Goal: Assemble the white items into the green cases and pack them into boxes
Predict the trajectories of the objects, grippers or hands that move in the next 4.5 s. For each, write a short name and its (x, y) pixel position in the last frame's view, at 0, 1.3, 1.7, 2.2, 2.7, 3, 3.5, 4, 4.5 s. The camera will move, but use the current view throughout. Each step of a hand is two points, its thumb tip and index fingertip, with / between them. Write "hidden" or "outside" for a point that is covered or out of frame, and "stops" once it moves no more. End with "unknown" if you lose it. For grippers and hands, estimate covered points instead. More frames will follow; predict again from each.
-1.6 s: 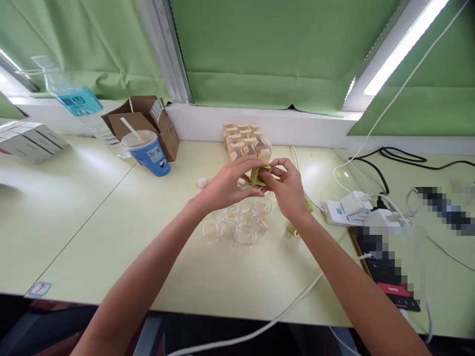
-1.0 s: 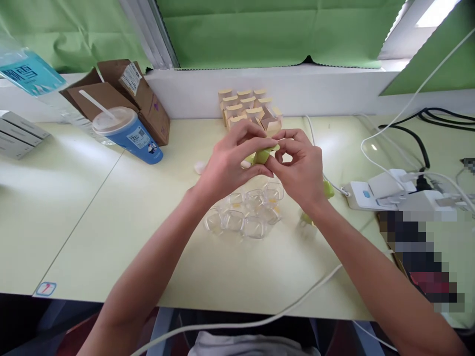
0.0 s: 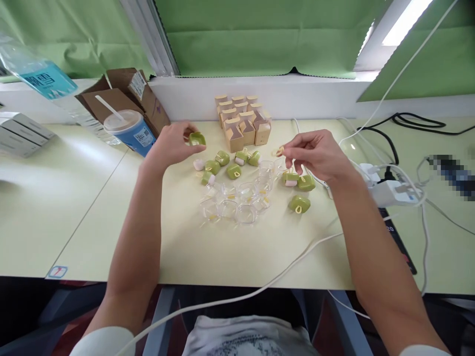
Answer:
green case shell: (197, 139) hidden (189, 161) stops
green case with yellow loop: hidden hidden hidden hidden (215, 164) (203, 148) (234, 243) (240, 241) (245, 238)
green case with yellow loop: hidden hidden hidden hidden hidden (224, 161) (226, 145) (221, 165) (276, 201)
small yellow loop: (279, 151) (284, 216) stops
left hand: (206, 149)/(199, 137) (209, 180)/(216, 163) (212, 180)/(213, 167) (209, 178)/(216, 165) (210, 175)/(214, 163) (202, 160)/(207, 146) (225, 240)/(242, 231) (231, 242)/(240, 222) (243, 238)/(249, 227)
right hand: (278, 156)/(286, 158) (228, 177)/(216, 155) (222, 174)/(215, 158) (224, 169)/(221, 157) (221, 177)/(219, 156) (227, 168)/(220, 156) (225, 150)/(225, 138) (225, 178)/(218, 162) (261, 202)/(261, 191)

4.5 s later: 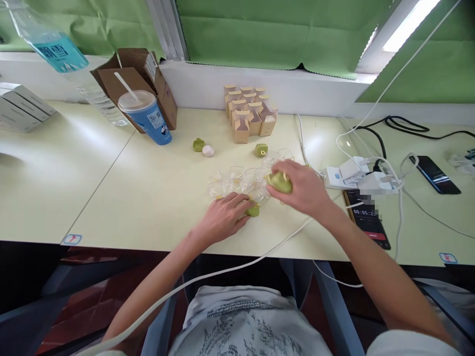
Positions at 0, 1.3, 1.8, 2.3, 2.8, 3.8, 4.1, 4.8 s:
green case with yellow loop: (252, 210) (243, 215) stops
green case with yellow loop: hidden hidden (283, 230) (282, 218) stops
green case with yellow loop: (280, 182) (265, 201) (272, 197) stops
bunch of clear plastic covers: (242, 183) (242, 183) (246, 183) (243, 181) (261, 178) (242, 178) (240, 161) (244, 162)
left hand: (247, 214)/(253, 206) (227, 196)/(232, 190) (219, 183)/(224, 178) (225, 176)/(229, 176) (249, 185)/(252, 188) (233, 175)/(231, 179) (232, 159)/(230, 163) (223, 151)/(229, 151)
right hand: (266, 182)/(266, 174) (257, 227)/(251, 207) (271, 229)/(266, 208) (274, 221)/(278, 222) (285, 222)/(281, 210) (261, 174)/(253, 177) (255, 160)/(247, 160) (281, 152)/(276, 151)

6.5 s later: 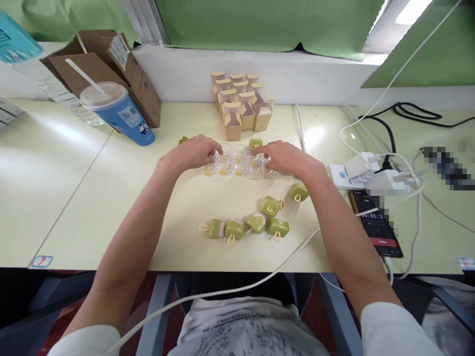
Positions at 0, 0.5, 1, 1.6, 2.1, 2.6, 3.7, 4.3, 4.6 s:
green case shell: (183, 140) (183, 140) (183, 140) (183, 140) (183, 140) (183, 140) (185, 146) (183, 143) (180, 180)
white rounded item: (196, 150) (196, 150) (196, 150) (196, 150) (196, 150) (196, 150) (195, 150) (194, 145) (188, 176)
green case with yellow loop: (255, 144) (255, 144) (255, 144) (255, 144) (255, 144) (255, 144) (250, 132) (279, 136) (309, 186)
bunch of clear plastic covers: (239, 163) (238, 162) (238, 163) (238, 163) (255, 160) (253, 159) (238, 163) stops
left hand: (211, 158)/(222, 156) (208, 156)/(220, 157) (207, 160)/(220, 155) (210, 156)/(219, 156) (244, 175)/(251, 136) (235, 177)/(247, 137) (197, 157)/(196, 148) (195, 151)/(186, 154) (191, 177)/(182, 177)
right hand: (271, 163)/(253, 154) (273, 157)/(259, 158) (262, 167)/(258, 161) (259, 156)/(254, 153) (273, 175)/(258, 145) unknown

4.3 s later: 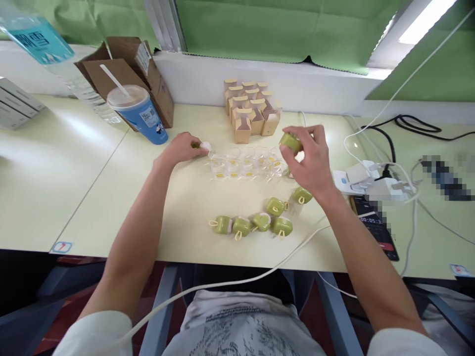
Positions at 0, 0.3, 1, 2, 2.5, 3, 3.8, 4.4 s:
green case shell: (195, 144) (191, 179) (193, 210) stops
white rounded item: (206, 147) (199, 176) (204, 184) stops
green case with yellow loop: (290, 143) (315, 188) (311, 199) (276, 181) (274, 190) (276, 184) (276, 190) (271, 191)
white rounded item: hidden hidden hidden (268, 177) (267, 184) (264, 170) (257, 195) (257, 195)
left hand: (205, 153)/(196, 155) (201, 177)/(192, 176) (204, 189)/(196, 175) (262, 181)/(275, 171) (261, 188)/(266, 184) (268, 181)/(261, 169) (279, 204)/(278, 176) (278, 210)/(279, 185)
right hand: (282, 146)/(283, 132) (298, 182)/(307, 170) (289, 191)/(295, 180) (270, 181)/(274, 171) (271, 187)/(272, 185) (285, 173)/(280, 166) (271, 185)/(278, 177) (270, 188)/(269, 186)

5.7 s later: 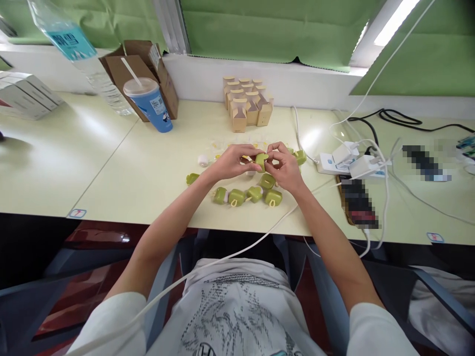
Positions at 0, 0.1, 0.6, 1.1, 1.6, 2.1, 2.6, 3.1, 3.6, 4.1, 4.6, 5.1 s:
green case with yellow loop: (261, 160) (261, 158) (166, 169) (180, 179) stops
white rounded item: (250, 173) (250, 173) (250, 173) (250, 173) (250, 168) (192, 161) (194, 159) (196, 162) stops
small yellow loop: hidden hidden (278, 181) hidden hidden hidden (219, 157) (227, 169) stops
left hand: (267, 170)/(266, 160) (266, 168)/(265, 159) (180, 174)/(176, 160) (192, 180)/(191, 161) (239, 167)/(248, 167) (196, 164)/(193, 155) (208, 164)/(206, 159) (211, 168)/(209, 160) (223, 162)/(225, 129) (229, 164)/(236, 134) (230, 165)/(237, 137) (237, 164)/(245, 133)
right hand: (258, 160)/(260, 163) (259, 159)/(262, 162) (290, 179)/(286, 182) (287, 186)/(279, 187) (281, 182)/(281, 184) (268, 166)/(259, 163) (230, 163)/(223, 167) (286, 146)/(278, 146) (268, 159)/(263, 134) (253, 162)/(252, 130) (251, 166)/(250, 135) (251, 168)/(246, 136)

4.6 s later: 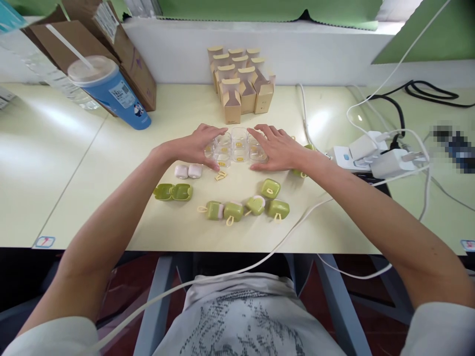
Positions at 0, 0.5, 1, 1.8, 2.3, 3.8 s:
green case with yellow loop: (215, 210) (215, 210) (215, 210) (247, 187) hidden (247, 214)
white rounded item: hidden hidden hidden (252, 207) (254, 196) (286, 240)
left hand: (223, 172)/(231, 134) (231, 171)/(239, 128) (221, 171)/(225, 134) (243, 220)/(253, 212) (244, 195)/(250, 198) (257, 241)/(280, 214)
right hand: (249, 169)/(246, 130) (249, 172)/(241, 131) (253, 165)/(247, 139) (241, 213)/(241, 184) (259, 198)/(245, 182) (260, 222)/(250, 222)

